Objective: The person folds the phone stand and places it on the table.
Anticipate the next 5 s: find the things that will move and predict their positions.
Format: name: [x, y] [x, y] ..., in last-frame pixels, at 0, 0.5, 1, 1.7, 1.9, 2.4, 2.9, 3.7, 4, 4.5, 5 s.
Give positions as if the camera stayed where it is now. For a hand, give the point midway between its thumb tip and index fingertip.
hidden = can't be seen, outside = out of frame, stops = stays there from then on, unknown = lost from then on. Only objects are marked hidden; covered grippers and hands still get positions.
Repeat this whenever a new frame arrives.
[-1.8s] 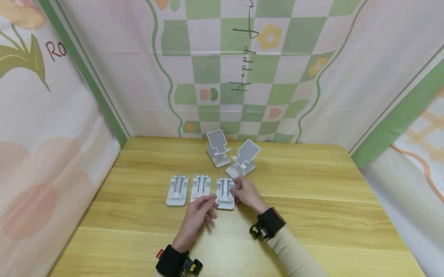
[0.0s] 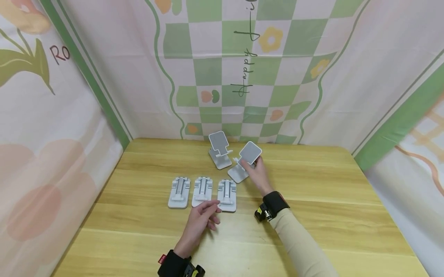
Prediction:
white folding phone stand with grey pad: [245, 162] [245, 162] [252, 161] [259, 162] [256, 167] [245, 185] [239, 192] [238, 193] [238, 192] [239, 194] [239, 196]
left hand: [226, 205] [226, 205] [227, 205] [226, 204] [226, 202] [229, 197] [235, 200] stops
right hand: [255, 157] [254, 157] [262, 157] [270, 157] [266, 162] [253, 180] [246, 187] [244, 188] stops

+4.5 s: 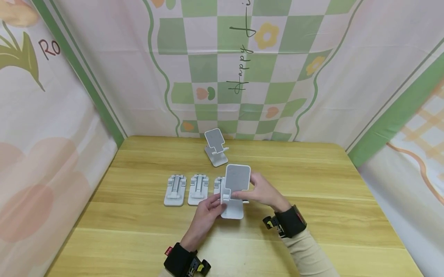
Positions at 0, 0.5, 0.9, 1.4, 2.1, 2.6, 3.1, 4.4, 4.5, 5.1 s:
white folding phone stand with grey pad: [235, 192] [235, 194] [235, 195] [235, 196] [235, 197] [236, 197] [234, 198] [232, 201] stops
right hand: [239, 187] [239, 188] [239, 187] [240, 185] [240, 184] [241, 181] [241, 177] [239, 188] [239, 189] [237, 192]

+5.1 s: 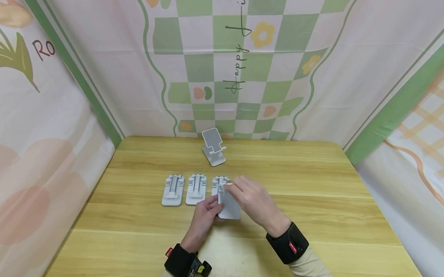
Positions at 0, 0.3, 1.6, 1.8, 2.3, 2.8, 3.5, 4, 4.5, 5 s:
left hand: [231, 200] [229, 199] [224, 198] stops
right hand: [235, 191] [232, 196] [228, 198] [235, 187] [245, 176] [240, 183] [240, 184] [239, 185] stops

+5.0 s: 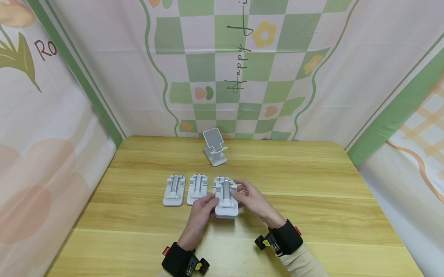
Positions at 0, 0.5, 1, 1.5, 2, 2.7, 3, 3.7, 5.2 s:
white folding phone stand with grey pad: [226, 199] [227, 198] [230, 196] [243, 192] [244, 192] [244, 193] [244, 193] [245, 196] [245, 196]
left hand: [225, 197] [225, 197] [226, 196] [221, 195] [220, 196] [220, 197] [220, 197] [203, 154] [218, 139]
right hand: [240, 188] [240, 188] [244, 185] [256, 182] [257, 183] [258, 185] [258, 185] [259, 184] [257, 177]

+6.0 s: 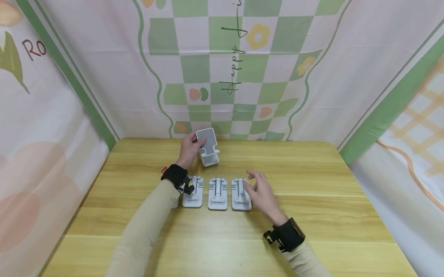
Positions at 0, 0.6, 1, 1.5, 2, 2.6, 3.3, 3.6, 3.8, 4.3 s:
white folding phone stand with grey pad: [208, 147] [216, 149] [225, 164] [227, 173] [224, 177] [225, 178] [224, 181] [223, 182] stops
left hand: [211, 136] [219, 137] [230, 149] [233, 158] [236, 167] [236, 173] [234, 171] stops
right hand: [253, 178] [250, 169] [245, 168] [239, 175] [238, 178] [238, 179] [237, 182] [236, 182] stops

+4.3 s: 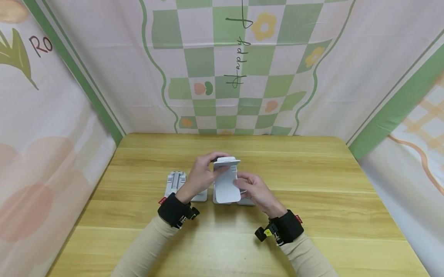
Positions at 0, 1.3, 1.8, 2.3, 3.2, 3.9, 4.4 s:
left hand: [237, 164] [239, 164] [239, 166] [239, 172] [244, 187] [240, 187] [224, 168]

